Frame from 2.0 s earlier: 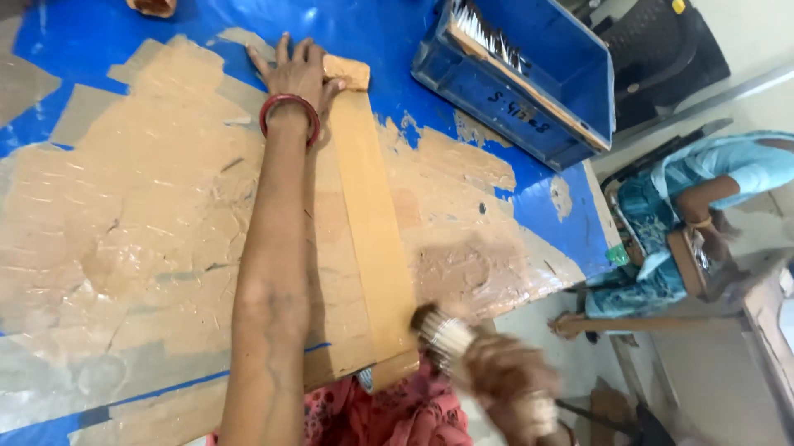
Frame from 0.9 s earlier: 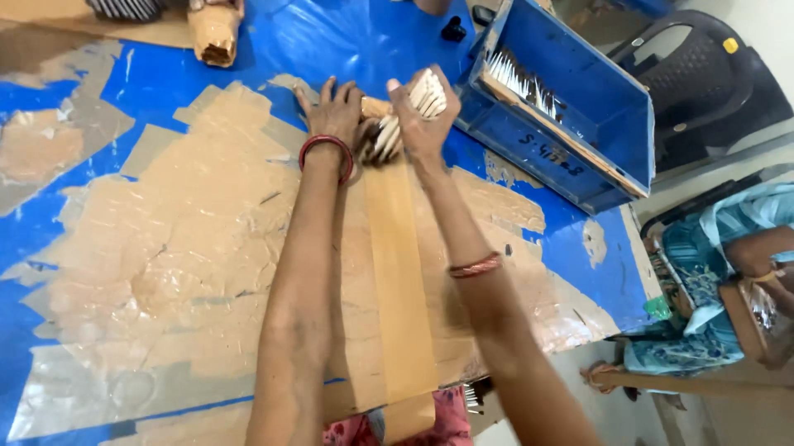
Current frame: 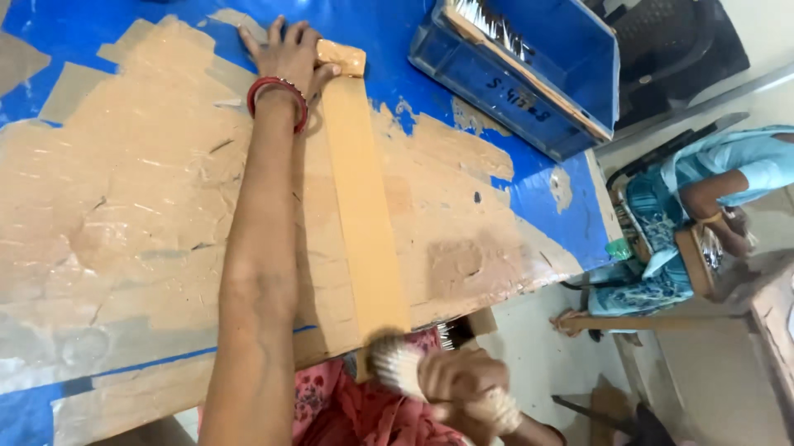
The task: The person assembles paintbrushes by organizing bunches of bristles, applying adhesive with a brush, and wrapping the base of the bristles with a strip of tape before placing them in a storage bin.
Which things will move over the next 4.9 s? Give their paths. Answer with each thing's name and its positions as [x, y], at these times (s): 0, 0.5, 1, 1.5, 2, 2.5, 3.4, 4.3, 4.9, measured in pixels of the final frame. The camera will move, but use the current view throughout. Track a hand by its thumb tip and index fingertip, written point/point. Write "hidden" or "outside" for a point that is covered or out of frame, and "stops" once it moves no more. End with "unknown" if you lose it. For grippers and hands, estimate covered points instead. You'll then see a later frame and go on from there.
bunch of white-handled paintbrushes: [440, 382] [435, 263] [368, 92] [388, 168] [446, 347] [396, 211] [386, 129] [420, 288] [349, 71]
rolled wad of brown tape: [341, 58] [337, 55] [344, 56] [342, 49] [342, 55] [345, 55] [345, 51] [343, 55] [328, 48]
right hand: [432, 403]/[461, 396] [425, 265]/[424, 270] [351, 54]/[372, 60] [412, 154]/[421, 155] [458, 367]/[481, 373] [385, 181]/[400, 190] [355, 117]/[375, 125] [389, 273]/[411, 273] [324, 39]/[337, 45]

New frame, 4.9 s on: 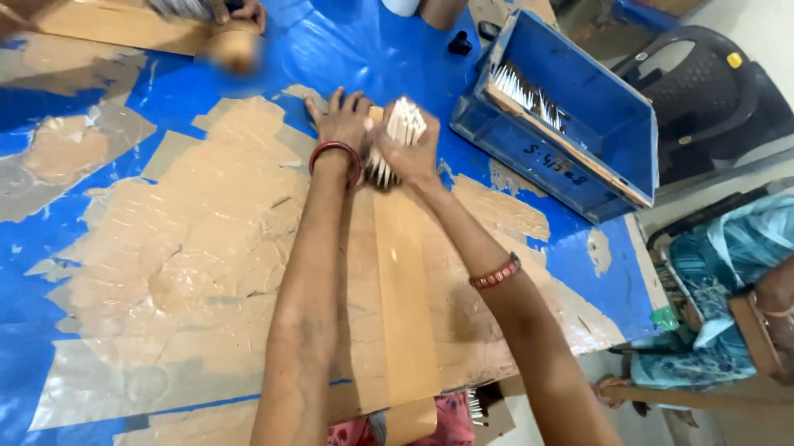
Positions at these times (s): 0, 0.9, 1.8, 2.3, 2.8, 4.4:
bunch of white-handled paintbrushes: [395, 141] [449, 363] [418, 398] [366, 331] [454, 339] [503, 414]
rolled wad of brown tape: [375, 115] [384, 117] [382, 123] [386, 127] [386, 128] hidden
left hand: [374, 127]/[365, 102] [379, 129]/[362, 102] [379, 134]/[363, 108] [385, 136]/[367, 108] [381, 137]/[364, 107] [356, 138]/[344, 139]
right hand: [375, 115]/[386, 120] [502, 401]/[470, 370] [414, 425]/[407, 417] [359, 342]/[361, 318] [499, 320]/[516, 323] [475, 426]/[498, 418]

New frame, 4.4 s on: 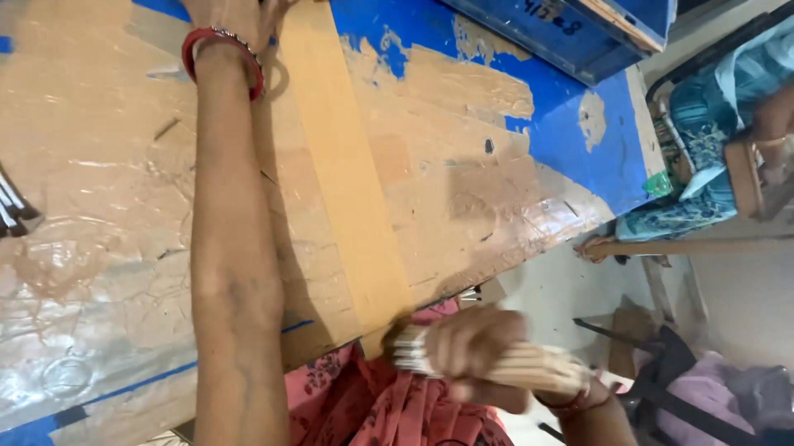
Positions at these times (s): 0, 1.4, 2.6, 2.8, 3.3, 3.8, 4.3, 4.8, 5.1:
bunch of white-handled paintbrushes: [484, 359] [508, 172] stops
bunch of white-handled paintbrushes: hidden outside outside outside [592, 9] [471, 18] outside outside outside
left hand: [287, 1]/[272, 4] outside outside outside outside outside outside outside outside
right hand: [447, 396]/[474, 386] outside outside outside [547, 2]/outside [457, 68]/[464, 42] outside outside outside

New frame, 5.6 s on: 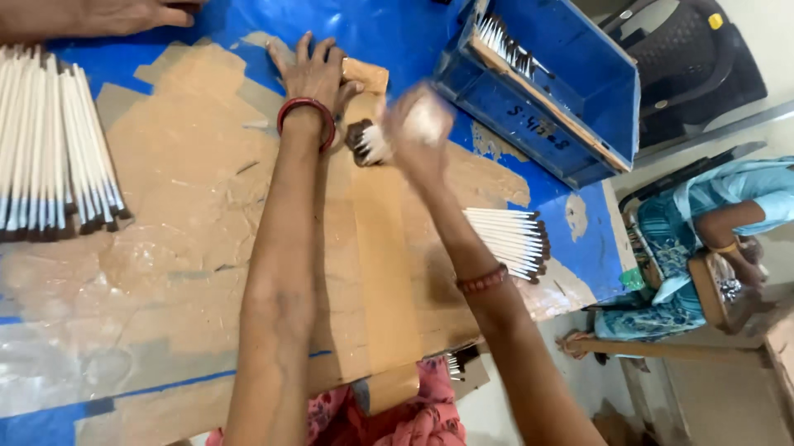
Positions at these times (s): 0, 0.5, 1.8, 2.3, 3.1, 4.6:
bunch of white-handled paintbrushes: [397, 134] [480, 400] [389, 95] [440, 285] [412, 234] [466, 361]
right hand: [390, 115]/[408, 114] [485, 425]/[515, 417] [371, 58]/[393, 62] [457, 281]/[457, 293] [406, 206]/[426, 212] [466, 367]/[497, 378]

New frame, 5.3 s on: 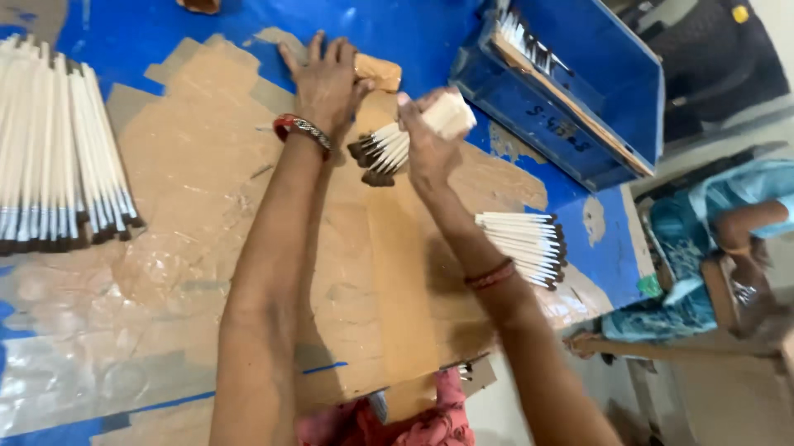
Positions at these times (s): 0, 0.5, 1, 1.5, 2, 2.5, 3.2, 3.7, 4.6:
bunch of white-handled paintbrushes: [412, 136] [420, 73] [451, 352] [453, 341] [400, 132] [415, 100] [478, 152] [492, 160] [492, 160]
rolled wad of brown tape: [377, 73] [368, 72] [366, 75] [365, 77] [372, 77] [368, 73] [366, 72] [369, 64] [413, 289]
right hand: [399, 103]/[426, 101] [396, 53]/[421, 46] [440, 340]/[438, 325] [438, 329]/[466, 336] [390, 90]/[421, 91] [405, 107]/[413, 92] [413, 168]/[427, 131] [400, 191]/[419, 184] [433, 197]/[437, 186]

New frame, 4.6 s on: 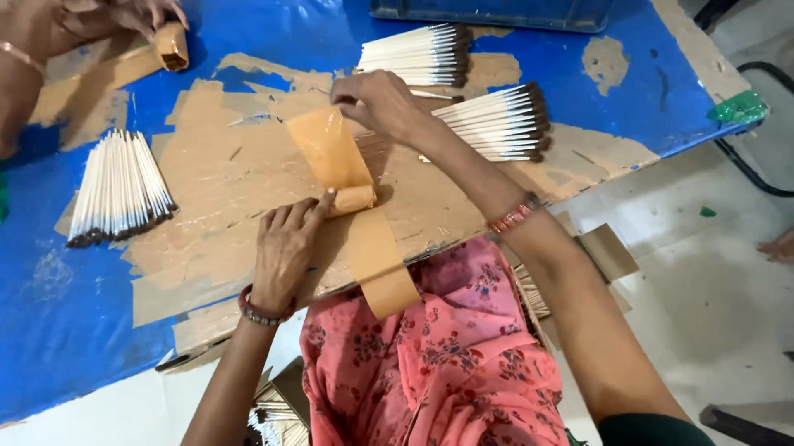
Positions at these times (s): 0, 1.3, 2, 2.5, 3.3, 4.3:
bunch of white-handled paintbrushes: [490, 124] [490, 124] [490, 124] [490, 124] [490, 124] [532, 69]
rolled wad of brown tape: [351, 199] [388, 254] [362, 210] [302, 63] [322, 46] [332, 43]
roll of brown packing tape: [391, 292] [393, 298] [387, 309] [388, 324] stops
left hand: [311, 229]/[325, 191] [377, 286]/[384, 251] [366, 231]/[360, 191] [301, 77]/[287, 52] [320, 61]/[302, 26] [331, 56]/[315, 27]
right hand: [342, 117]/[341, 106] [406, 333]/[418, 301] [397, 361]/[386, 315] [407, 370]/[391, 324] [459, 185]/[442, 130] [497, 104]/[491, 101]

